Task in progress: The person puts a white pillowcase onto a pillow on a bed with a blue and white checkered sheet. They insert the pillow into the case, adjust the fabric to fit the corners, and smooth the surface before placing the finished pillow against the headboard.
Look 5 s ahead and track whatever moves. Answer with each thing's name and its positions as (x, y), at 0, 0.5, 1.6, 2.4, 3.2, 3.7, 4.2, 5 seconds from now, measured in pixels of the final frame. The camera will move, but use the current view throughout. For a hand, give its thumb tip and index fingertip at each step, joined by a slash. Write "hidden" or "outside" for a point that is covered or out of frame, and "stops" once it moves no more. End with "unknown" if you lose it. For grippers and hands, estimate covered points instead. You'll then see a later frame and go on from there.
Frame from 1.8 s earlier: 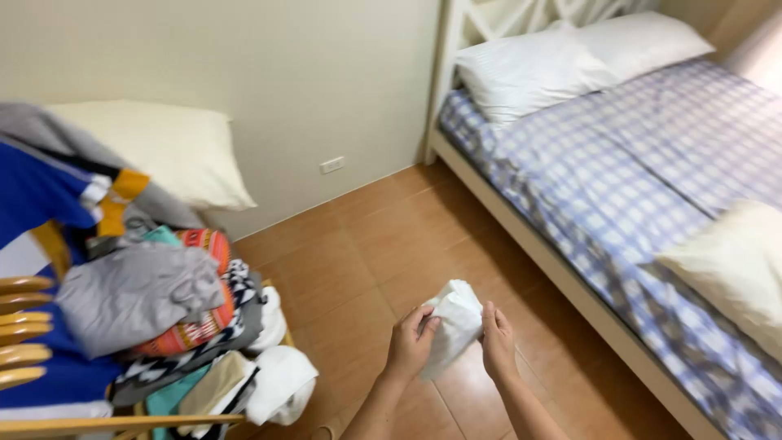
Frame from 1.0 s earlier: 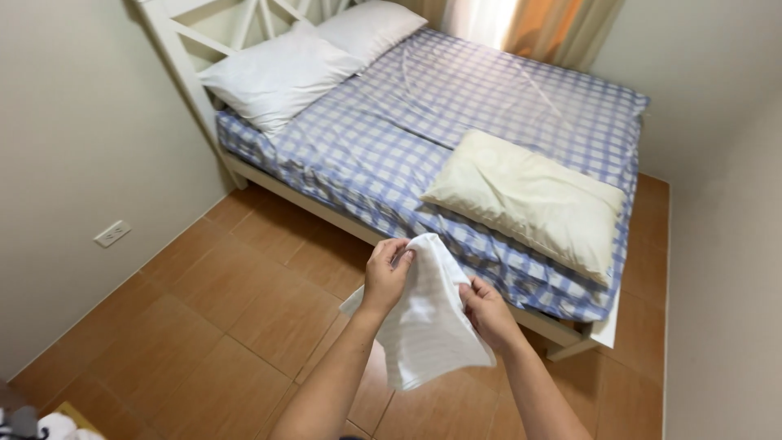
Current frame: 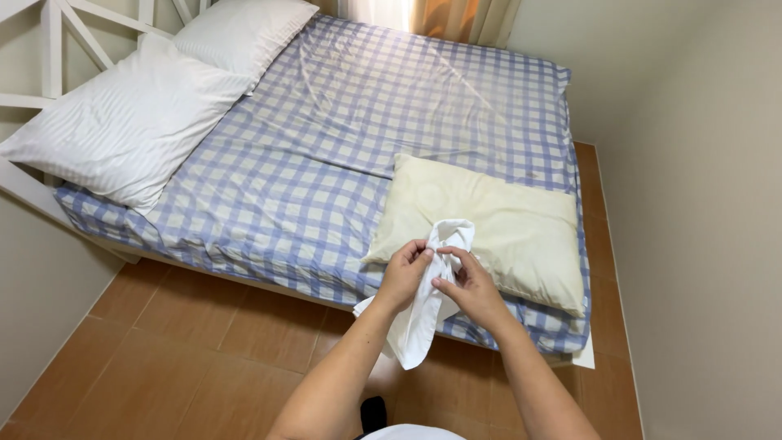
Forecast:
white striped pillowcase: (424, 299) (406, 200) (396, 152) (324, 115) (347, 92) (353, 89) (335, 92) (325, 118)
left hand: (430, 251)/(436, 248) (341, 156)/(344, 152) (399, 119)/(400, 120) (323, 43)/(324, 39) (344, 48)/(344, 46) (308, 57)/(307, 54) (310, 48)/(311, 47) (391, 128)/(383, 111)
right hand: (434, 283)/(439, 254) (446, 180)/(448, 178) (415, 106)/(415, 106) (347, 147)/(349, 148) (370, 51)/(372, 56) (397, 44)/(396, 46) (393, 82)/(393, 84) (394, 111)/(395, 116)

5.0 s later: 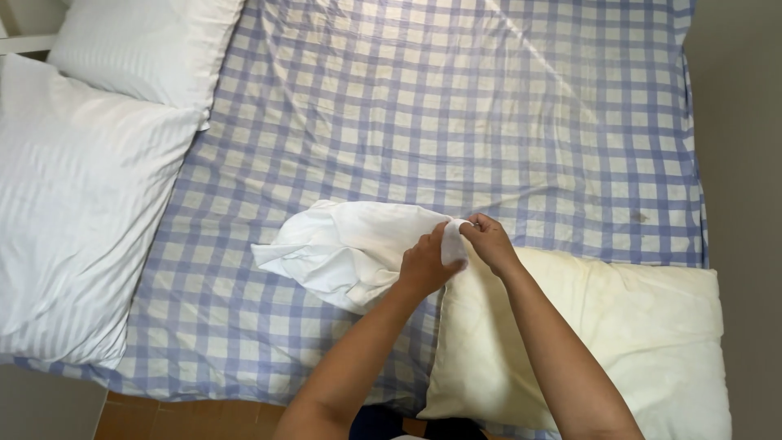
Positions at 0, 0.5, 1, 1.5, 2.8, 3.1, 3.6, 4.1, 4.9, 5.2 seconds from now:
white striped pillowcase: (354, 251) (379, 227) (391, 219) (392, 225) (428, 220) (452, 221) (439, 206) (425, 212) (420, 211) (427, 224)
cream bare pillow: (577, 348) (577, 348) (577, 348) (586, 342) (571, 306) (570, 308) (588, 278) stops
left hand: (463, 271)/(444, 228) (453, 255)/(445, 237) (436, 195)/(436, 194) (451, 198)/(450, 194) (474, 227)/(468, 213) (504, 250)/(505, 235) (458, 224)/(457, 220) (483, 183)/(477, 182) (410, 230)/(401, 213) (468, 267)/(470, 250)
right hand: (461, 225)/(461, 230) (490, 182)/(485, 186) (511, 202)/(513, 190) (499, 293)/(506, 275) (494, 323)/(483, 353) (497, 303)/(482, 314) (537, 247)/(516, 256) (542, 262)/(520, 268) (557, 240)/(533, 244) (545, 240)/(522, 242)

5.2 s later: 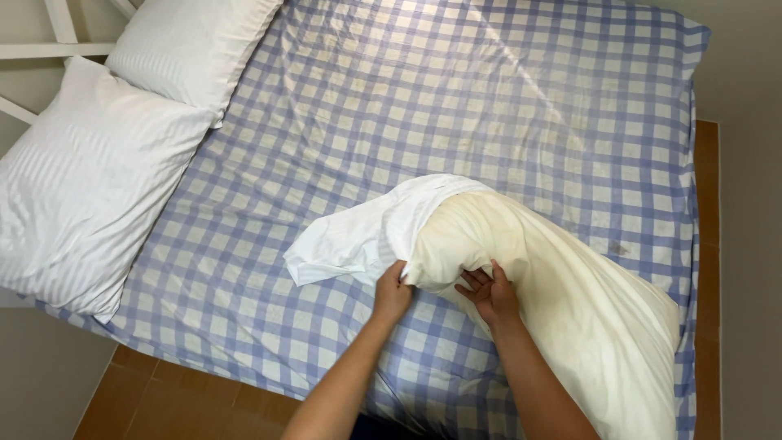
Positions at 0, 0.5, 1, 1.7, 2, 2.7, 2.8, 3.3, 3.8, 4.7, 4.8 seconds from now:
white striped pillowcase: (373, 232) (386, 248) (401, 271) (399, 261) (392, 257) (407, 322) (402, 326) (359, 301) (361, 279) (401, 308) (400, 301)
cream bare pillow: (552, 306) (549, 313) (528, 332) (513, 327) (508, 318) (584, 378) (577, 388) (498, 412) (473, 414) (513, 416) (521, 414)
left hand: (408, 278)/(413, 262) (449, 335)/(451, 313) (457, 309)/(458, 299) (390, 353)/(383, 332) (390, 329)/(383, 316) (484, 340)/(486, 325) (488, 344)/(490, 332) (425, 311)/(433, 300) (430, 298)/(427, 272) (482, 391)/(487, 371) (459, 373)/(466, 355)
right hand: (494, 262)/(474, 261) (459, 272)/(440, 271) (426, 340)/(413, 338) (460, 376)/(443, 383) (462, 342)/(448, 354) (560, 338)/(524, 330) (556, 341)/(521, 338) (514, 344)/(488, 357) (435, 365)/(486, 326) (499, 341)/(494, 324) (483, 338)/(509, 315)

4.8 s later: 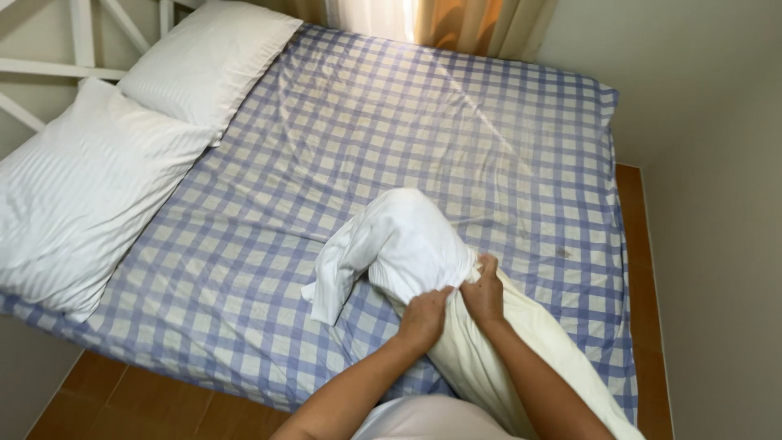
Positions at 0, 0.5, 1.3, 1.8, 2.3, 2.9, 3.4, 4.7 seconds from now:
white striped pillowcase: (393, 247) (387, 243) (384, 290) (392, 276) (398, 259) (417, 229) (417, 229) (380, 224)
cream bare pillow: (495, 332) (490, 330) (484, 342) (507, 315) (500, 291) (504, 274) (491, 281) (463, 285)
left hand: (443, 304)/(448, 289) (397, 291)/(382, 261) (465, 295)/(469, 287) (454, 283)/(447, 264) (438, 266)/(433, 264) (485, 253)/(480, 244) (401, 269)/(385, 259) (388, 270)/(384, 270)
right hand: (462, 274)/(482, 255) (461, 263)/(458, 253) (502, 281)/(500, 265) (461, 323)/(486, 279) (470, 301)/(486, 287) (492, 264)/(493, 259) (471, 276)/(475, 276) (429, 277)/(423, 278)

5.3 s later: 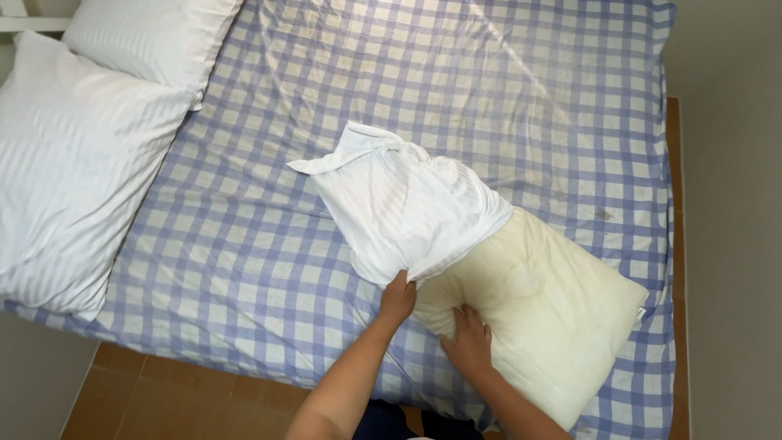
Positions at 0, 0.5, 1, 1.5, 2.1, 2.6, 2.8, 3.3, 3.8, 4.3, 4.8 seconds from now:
white striped pillowcase: (409, 208) (429, 206) (422, 221) (418, 244) (400, 232) (390, 253) (371, 258) (373, 287) (336, 307) (326, 328) (369, 258)
cream bare pillow: (507, 281) (534, 275) (532, 317) (534, 326) (510, 303) (499, 305) (487, 317) (476, 339) (435, 373) (428, 389) (482, 308)
left hand: (412, 281)/(410, 278) (429, 289)/(426, 269) (442, 242)/(436, 227) (477, 261)/(464, 247) (418, 293)/(414, 286) (454, 280)/(438, 270) (430, 267)/(402, 248) (431, 317)/(423, 316) (401, 324)/(397, 317) (400, 348)/(403, 338) (429, 321)/(426, 300)
right hand: (441, 333)/(453, 312) (493, 292)/(498, 277) (533, 295)/(515, 271) (517, 295)/(520, 273) (475, 281)/(469, 268) (461, 283)/(455, 265) (444, 297)/(438, 280) (422, 321)/(415, 319) (448, 370)/(479, 323) (455, 353)/(463, 349) (494, 310)/(497, 309)

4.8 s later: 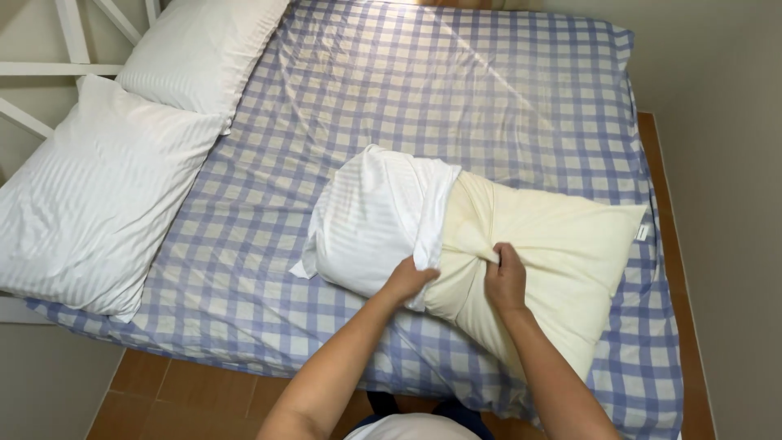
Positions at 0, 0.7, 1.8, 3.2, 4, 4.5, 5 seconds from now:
white striped pillowcase: (379, 222) (400, 211) (419, 201) (410, 213) (420, 211) (397, 205) (379, 219)
cream bare pillow: (483, 254) (491, 247) (490, 240) (490, 238) (497, 239) (485, 248) (449, 274)
left hand: (437, 271)/(433, 258) (466, 206)/(454, 192) (522, 199)/(518, 198) (462, 263)/(454, 244) (449, 256)/(453, 256) (424, 231)/(419, 222) (469, 236)/(465, 222)
right hand: (493, 252)/(496, 250) (506, 231)/(506, 233) (500, 216)/(500, 214) (481, 280)/(492, 246) (491, 286)/(502, 256) (485, 247)/(483, 228) (471, 255)/(470, 246)

